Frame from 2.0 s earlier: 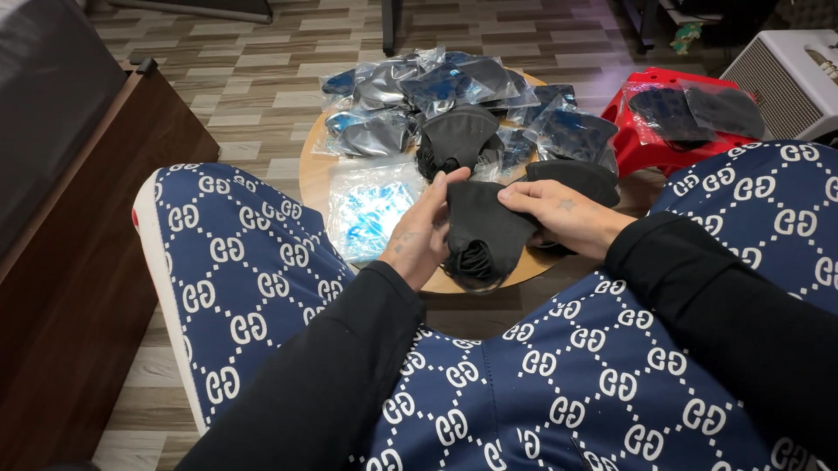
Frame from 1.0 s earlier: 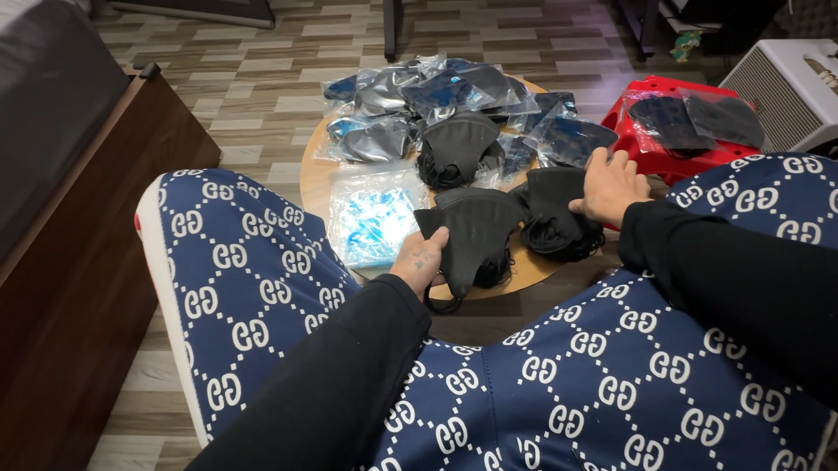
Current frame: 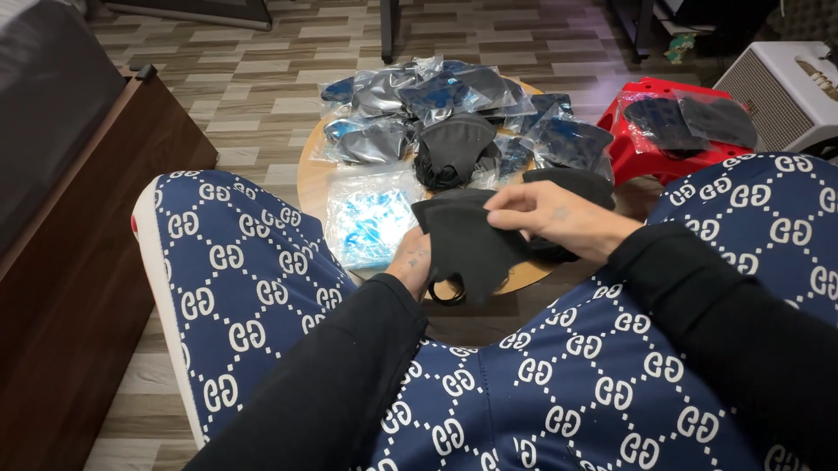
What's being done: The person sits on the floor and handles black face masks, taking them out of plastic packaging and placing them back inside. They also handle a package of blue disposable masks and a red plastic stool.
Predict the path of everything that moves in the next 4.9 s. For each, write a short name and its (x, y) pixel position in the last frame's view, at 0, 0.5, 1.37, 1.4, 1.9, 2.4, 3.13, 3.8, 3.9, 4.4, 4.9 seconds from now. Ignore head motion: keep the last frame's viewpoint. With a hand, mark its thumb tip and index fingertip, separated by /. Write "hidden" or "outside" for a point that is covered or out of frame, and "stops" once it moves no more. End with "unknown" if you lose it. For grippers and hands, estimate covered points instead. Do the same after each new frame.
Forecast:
black face mask: (574, 184) (574, 184) (574, 184) (574, 184) (574, 184) (552, 203) (561, 198) hidden (466, 262) (466, 256) hidden
left hand: (460, 204)/(454, 219) (453, 187)/(466, 213) (433, 177)/(461, 174) (435, 177)/(462, 176) (441, 218)/(435, 229) (447, 217)/(444, 228) (444, 218)/(443, 231) (453, 204)/(448, 219) (468, 201)/(458, 215) (447, 182)/(461, 209) (422, 178)/(449, 171)
right hand: (492, 218)/(487, 219) (493, 217)/(498, 210) (499, 200)/(494, 223) (498, 199)/(494, 222) (526, 195)/(532, 193) (569, 201)/(588, 171) (591, 166)/(589, 168) (493, 213)/(492, 215) (490, 209)/(493, 207) (493, 207)/(500, 202) (495, 195)/(485, 215)

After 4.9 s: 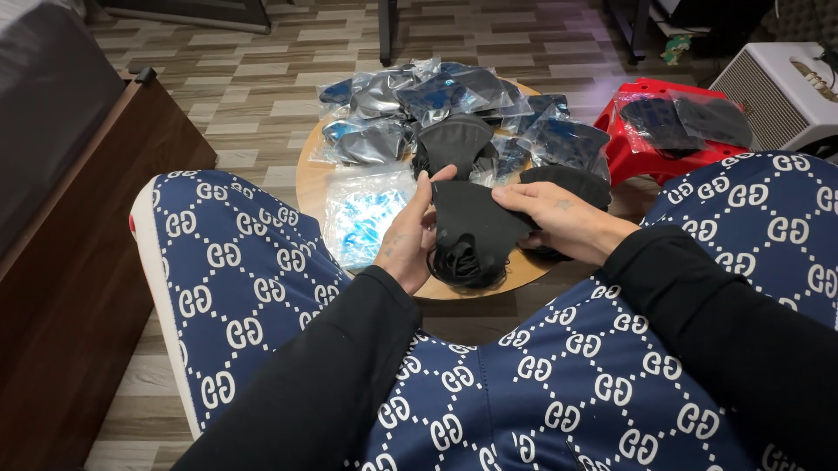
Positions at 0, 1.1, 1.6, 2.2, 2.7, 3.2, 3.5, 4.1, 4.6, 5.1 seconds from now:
black face mask: (571, 183) (553, 196) (562, 188) (548, 201) (474, 233) (478, 233) hidden hidden hidden hidden
black face mask: hidden hidden hidden hidden hidden (569, 183) (569, 183) (569, 183) (554, 197) (556, 197)
left hand: (421, 178)/(448, 171) (448, 213)/(449, 229) (450, 216)/(445, 229) (430, 209)/(427, 220) (464, 203)/(462, 214) (452, 194)/(459, 210) (426, 176)/(450, 168) (468, 196)/(474, 206) (443, 217)/(445, 231) (447, 215)/(450, 231)
right hand: (493, 195)/(484, 215) (567, 198)/(590, 169) (588, 174)/(595, 164) (558, 166)/(548, 167) (494, 211)/(502, 206) (492, 202)/(492, 216) (498, 198)/(485, 215) (484, 195)/(481, 208) (567, 195)/(582, 171) (579, 184)/(597, 165)

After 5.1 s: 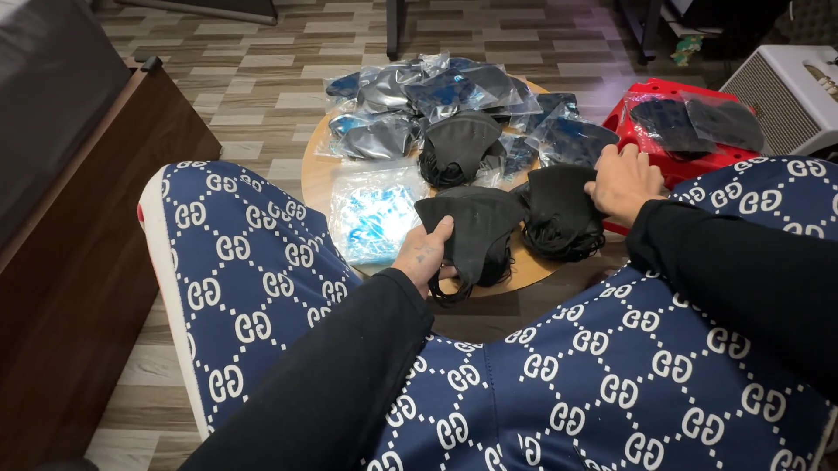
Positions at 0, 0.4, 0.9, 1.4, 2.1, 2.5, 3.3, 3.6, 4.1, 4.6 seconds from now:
black face mask: (564, 198) (560, 183) (480, 232) (483, 232) hidden hidden hidden hidden hidden hidden
black face mask: hidden hidden hidden (579, 185) (579, 185) (579, 185) (560, 199) (562, 195) (577, 170) (480, 231)
left hand: (455, 212)/(457, 229) (451, 206)/(448, 220) (488, 213)/(480, 214) (466, 192)/(468, 214) (432, 174)/(465, 170) (474, 197)/(476, 208) (448, 210)/(445, 223) (448, 209)/(442, 221) (447, 207)/(441, 218) (482, 201)/(473, 211)
right hand: (588, 185)/(606, 166) (581, 157)/(576, 154) (499, 211)/(510, 204) (502, 204)/(507, 206) (499, 192)/(496, 216) (496, 194)/(492, 213) (577, 199)/(596, 172) (584, 185)/(601, 164) (607, 141)/(602, 133) (499, 209)/(506, 199)

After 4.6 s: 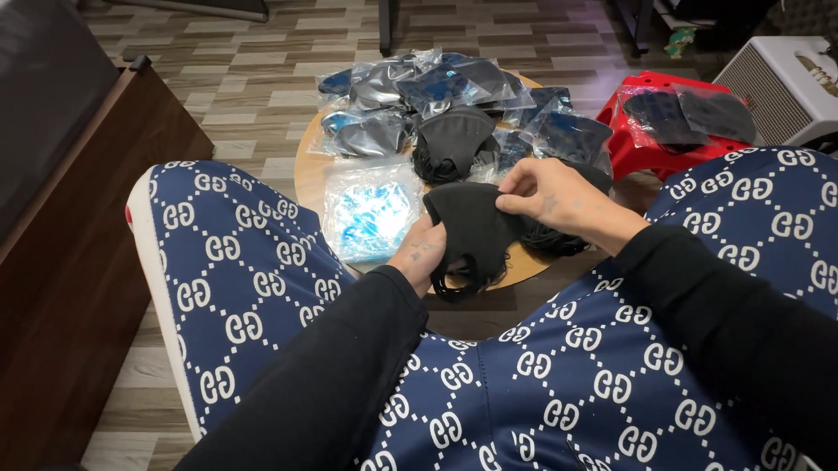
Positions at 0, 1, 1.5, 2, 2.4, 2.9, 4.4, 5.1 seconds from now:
black face mask: hidden (571, 176) (571, 176) (556, 193) (554, 191) (563, 181) (478, 226) hidden
left hand: (477, 196)/(468, 208) (421, 161)/(449, 154) (463, 183)/(474, 191) (444, 210)/(445, 223) (448, 209)/(444, 222) (447, 208)/(440, 217) (448, 180)/(464, 191) (432, 166)/(462, 161)
right hand: (494, 205)/(501, 195) (504, 190)/(494, 210) (494, 187)/(490, 205) (563, 184)/(574, 169) (577, 191)/(601, 154) (589, 153)/(591, 146) (498, 194)/(493, 208) (499, 181)/(489, 200)

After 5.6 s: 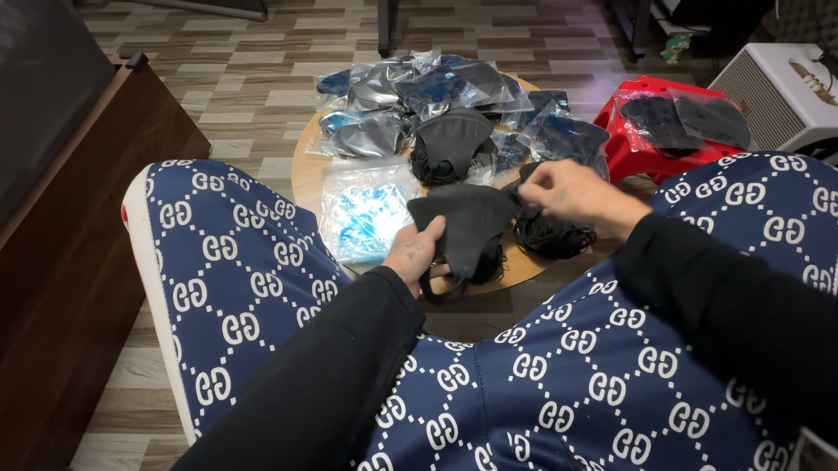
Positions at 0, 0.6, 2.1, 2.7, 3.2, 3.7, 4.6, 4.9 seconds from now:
black face mask: (550, 207) (552, 195) (480, 228) hidden hidden hidden hidden hidden
black face mask: hidden hidden hidden (564, 190) (564, 190) (564, 190) (561, 186) (566, 163)
left hand: (447, 214)/(444, 228) (451, 216)/(442, 229) (454, 181)/(465, 205) (435, 168)/(458, 162) (435, 166)/(461, 164) (443, 211)/(437, 220) (450, 209)/(439, 218) (439, 212)/(442, 209)
right hand: (522, 189)/(528, 192) (567, 198)/(595, 165) (507, 212)/(514, 211) (502, 193)/(500, 215) (500, 186)/(493, 204) (531, 191)/(538, 189) (596, 168)/(596, 157) (610, 131)/(600, 129)

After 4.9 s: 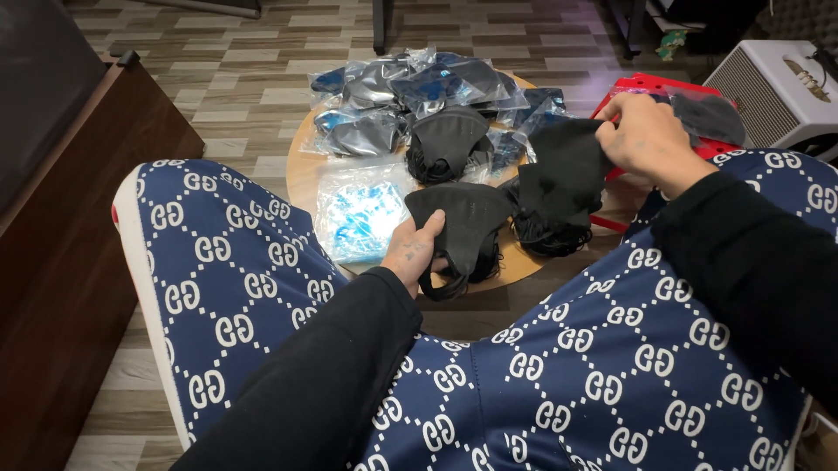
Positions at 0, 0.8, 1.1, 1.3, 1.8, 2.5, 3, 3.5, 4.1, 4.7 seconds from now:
black face mask: (567, 161) (484, 231) (486, 234) hidden hidden hidden hidden hidden hidden hidden
black face mask: hidden hidden hidden (557, 185) (557, 185) (557, 185) (557, 185) (547, 187) (554, 162) (464, 206)
left hand: (438, 211)/(440, 208) (468, 192)/(465, 203) (454, 191)/(458, 209) (450, 177)/(460, 188) (436, 170)/(462, 166) (439, 210)/(433, 219) (443, 210)/(430, 220) (444, 210)/(432, 219) (440, 204)/(428, 212) (476, 201)/(461, 202)
right hand: (609, 130)/(599, 127) (501, 206)/(507, 205) (497, 198)/(504, 197) (493, 193)/(495, 212) (495, 185)/(494, 216) (545, 189)/(553, 188) (551, 209)/(554, 201) (555, 200)/(560, 196) (584, 153)/(580, 146) (499, 200)/(503, 190)

